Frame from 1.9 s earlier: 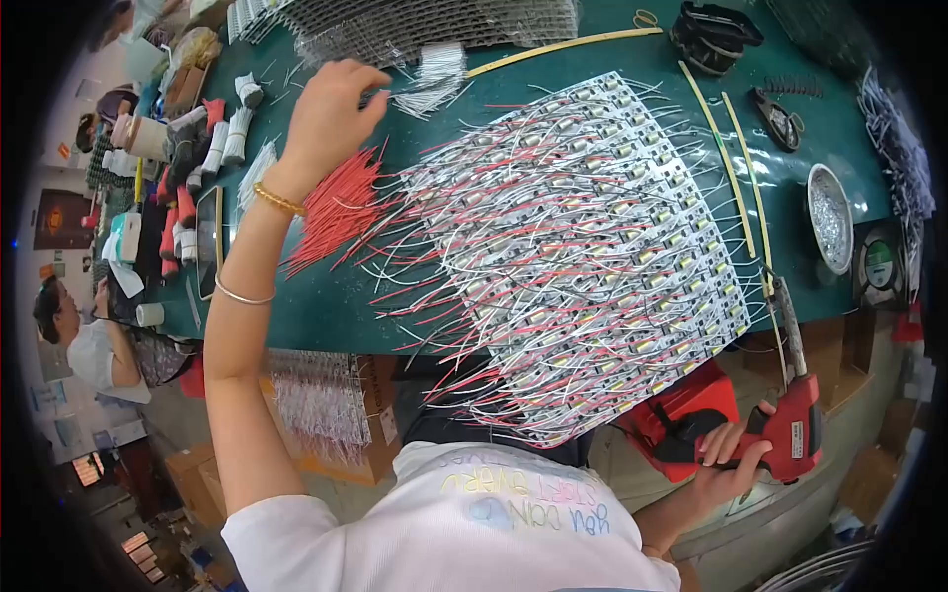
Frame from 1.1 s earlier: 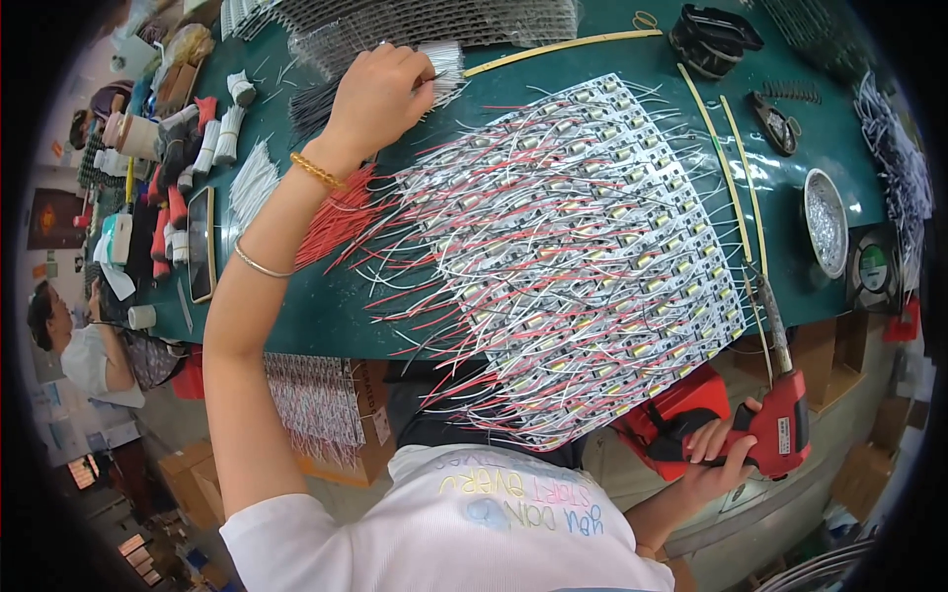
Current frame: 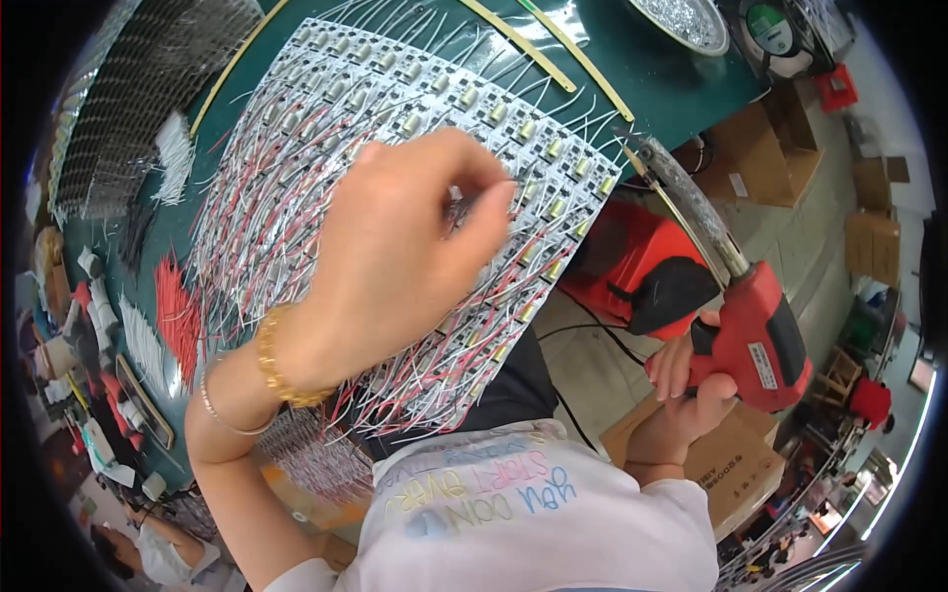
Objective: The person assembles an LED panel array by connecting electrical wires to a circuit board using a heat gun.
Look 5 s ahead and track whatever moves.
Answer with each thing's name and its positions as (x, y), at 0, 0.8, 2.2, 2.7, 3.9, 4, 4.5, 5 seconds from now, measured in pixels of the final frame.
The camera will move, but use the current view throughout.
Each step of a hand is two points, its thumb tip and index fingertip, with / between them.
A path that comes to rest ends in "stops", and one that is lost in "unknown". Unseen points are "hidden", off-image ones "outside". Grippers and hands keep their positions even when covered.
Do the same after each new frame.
red soldering gun: (752, 317) (717, 325) (723, 342) (730, 352) (751, 307) (747, 285) (732, 240) (744, 229)
left hand: (494, 196)/(481, 186) (539, 194)/(525, 202) (572, 212)/(556, 225) (572, 206)/(544, 213) (261, 191)/(246, 199) (156, 198)/(153, 209) (137, 213)/(131, 213) (122, 310)/(119, 311)
right hand: (733, 392)/(704, 301) (705, 395)/(673, 328) (708, 412)/(679, 344) (712, 420)/(681, 340) (728, 368)/(706, 287) (730, 340)/(705, 272) (717, 299)/(682, 234) (731, 274)/(703, 221)

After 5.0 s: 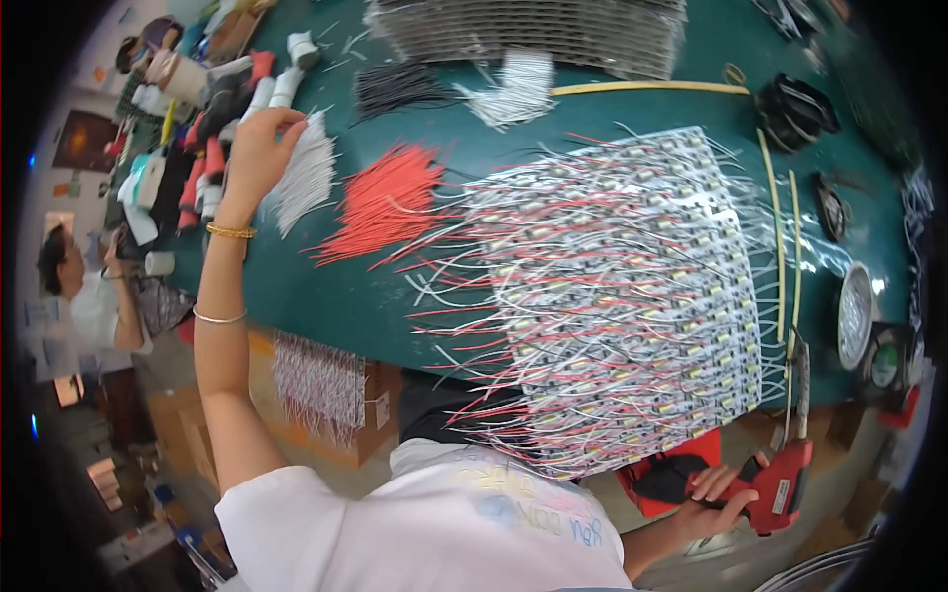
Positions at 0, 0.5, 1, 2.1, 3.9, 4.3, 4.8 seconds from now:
red soldering gun: (782, 474) (780, 466) (780, 462) (833, 468) (794, 248) (785, 245) (808, 259)
small bunch of white wires: hidden hidden (294, 151) (588, 104) (653, 134) stops
left hand: (303, 126)/(298, 122) (368, 166)/(369, 152) (296, 154)/(291, 148) (580, 108)/(563, 107) (662, 139)/(636, 141) stops
right hand: (759, 494)/(764, 453) (753, 489)/(761, 444) (754, 482)/(760, 441) (793, 500)/(819, 437) (771, 295)/(773, 271) (762, 293)/(763, 280) (797, 297)/(777, 272)

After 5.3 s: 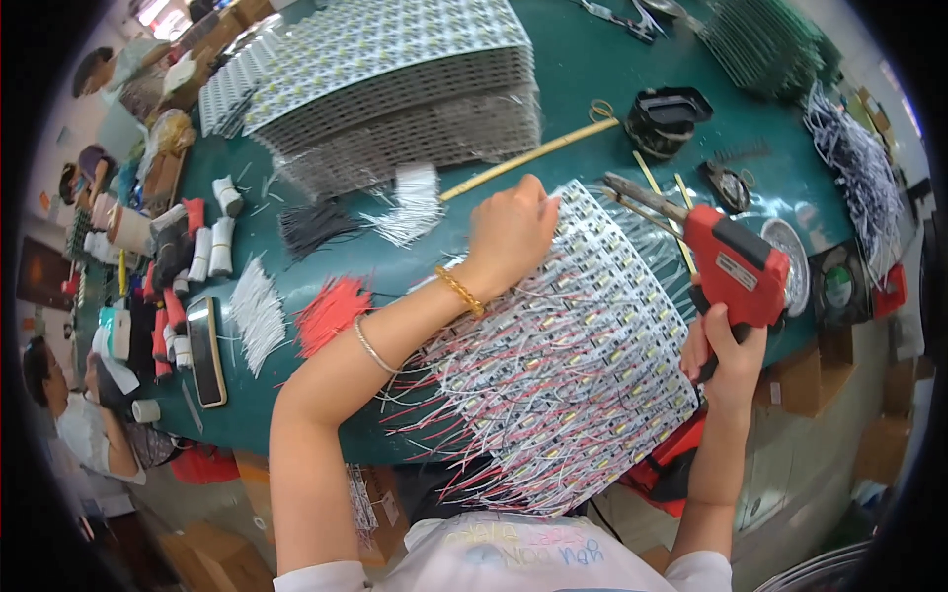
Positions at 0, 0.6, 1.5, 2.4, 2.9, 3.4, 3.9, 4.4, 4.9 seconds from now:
red soldering gun: (724, 256) (685, 244) (681, 245) (848, 362) (724, 275) (700, 266) (682, 282) (734, 291) (751, 307)
small bunch of white wires: (551, 198) (543, 196) (541, 198) (520, 143) (552, 212) (550, 213) (551, 212) (550, 212) (575, 223)
left hand: (557, 200)/(537, 207) (552, 199)/(532, 206) (552, 199)/(530, 206) (521, 161)/(503, 171) (562, 213)/(543, 222) (561, 212)/(543, 220) (562, 211)/(543, 219) (563, 211)/(541, 214) (584, 227)/(562, 231)
right hand: (713, 295)/(698, 282) (679, 286)/(674, 301) (675, 288)/(670, 294) (823, 387)/(818, 355) (726, 319)/(709, 295) (689, 314)/(689, 291) (654, 343)/(673, 309) (728, 332)/(712, 310) (752, 350)/(730, 321)

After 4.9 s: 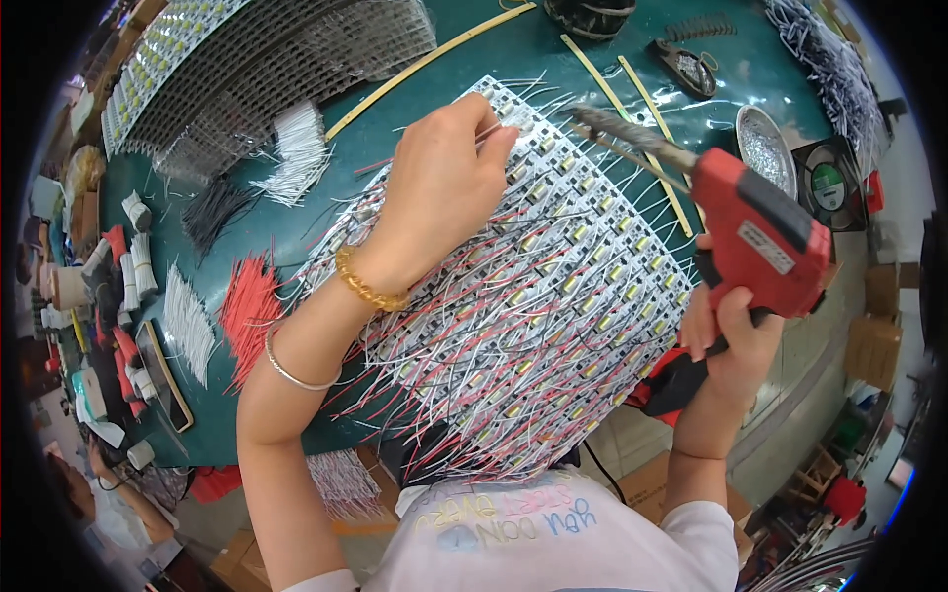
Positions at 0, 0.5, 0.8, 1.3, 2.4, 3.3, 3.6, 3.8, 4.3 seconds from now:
red soldering gun: (744, 219) (697, 201) (689, 201) (696, 202) (769, 251) (707, 238) (711, 234) (707, 236) (728, 250)
small bunch of white wires: (498, 132) (495, 145) (494, 144) (493, 143) (471, 110) (512, 161) stops
left hand: (510, 134)/(484, 145) (501, 142)/(480, 154) (502, 145)/(481, 155) (500, 143)/(481, 156) (478, 120)/(453, 130) (520, 161)/(502, 172) stops
right hand: (751, 278)/(716, 235) (705, 257)/(677, 235) (691, 260)/(677, 234) (671, 275)/(679, 226) (768, 308)/(730, 258) (704, 294)/(685, 266) (708, 291)/(688, 259) (702, 291)/(685, 264) (723, 310)/(701, 264)

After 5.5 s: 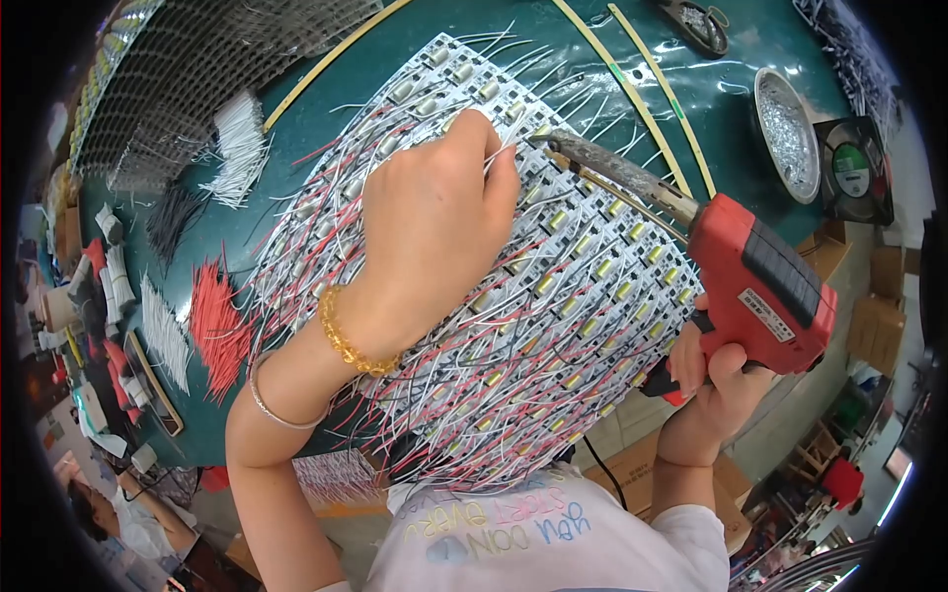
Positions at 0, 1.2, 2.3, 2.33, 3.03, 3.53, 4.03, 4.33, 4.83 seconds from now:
red soldering gun: (744, 269) (793, 305) (736, 312) (736, 312) (746, 315) (761, 324) (763, 356) (741, 348) (731, 346)
small bunch of white wires: (501, 151) (497, 135) (535, 180) (537, 180) (531, 182) (521, 176) (551, 217) stops
left hand: (507, 158)/(485, 170) (490, 135)/(475, 143) (540, 179)/(516, 188) (540, 179)/(517, 188) (538, 180)/(514, 186) (526, 173)/(504, 181) (559, 219)/(539, 225) stops
right hand: (743, 353)/(710, 283) (787, 380)/(740, 302) (708, 390)/(709, 303) (705, 389)/(709, 303) (713, 389)/(710, 313) (748, 400)/(715, 315) (743, 426)/(715, 336) (725, 425)/(700, 343) (682, 416)/(701, 336)

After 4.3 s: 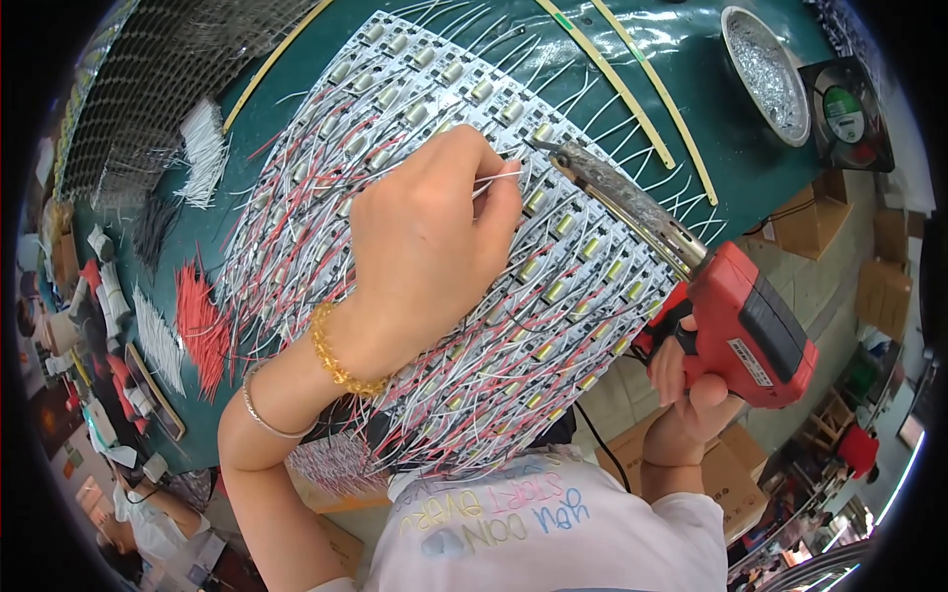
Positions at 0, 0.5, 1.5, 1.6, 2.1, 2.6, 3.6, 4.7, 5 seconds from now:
red soldering gun: (736, 309) (727, 309) (723, 303) (720, 303) (741, 312) (764, 344) (741, 329) (762, 360) (746, 348)
small bunch of white wires: (499, 176) (500, 175) (496, 178) (491, 178) (485, 176) (528, 202) (538, 217) (557, 221) (556, 220)
left hand: (509, 174)/(488, 184) (508, 174)/(484, 186) (506, 172)/(479, 187) (505, 173)/(480, 186) (487, 170)/(466, 183) (533, 199)/(515, 201) (540, 200)/(517, 212) (566, 216)/(540, 224) (563, 219)/(540, 225)
right hand: (721, 398)/(691, 307) (675, 389)/(694, 300) (692, 379)/(687, 306) (679, 382)/(683, 307) (714, 391)/(698, 301) (742, 413)/(712, 322) (733, 400)/(698, 320) (745, 431)/(716, 344) (733, 418)/(699, 350)

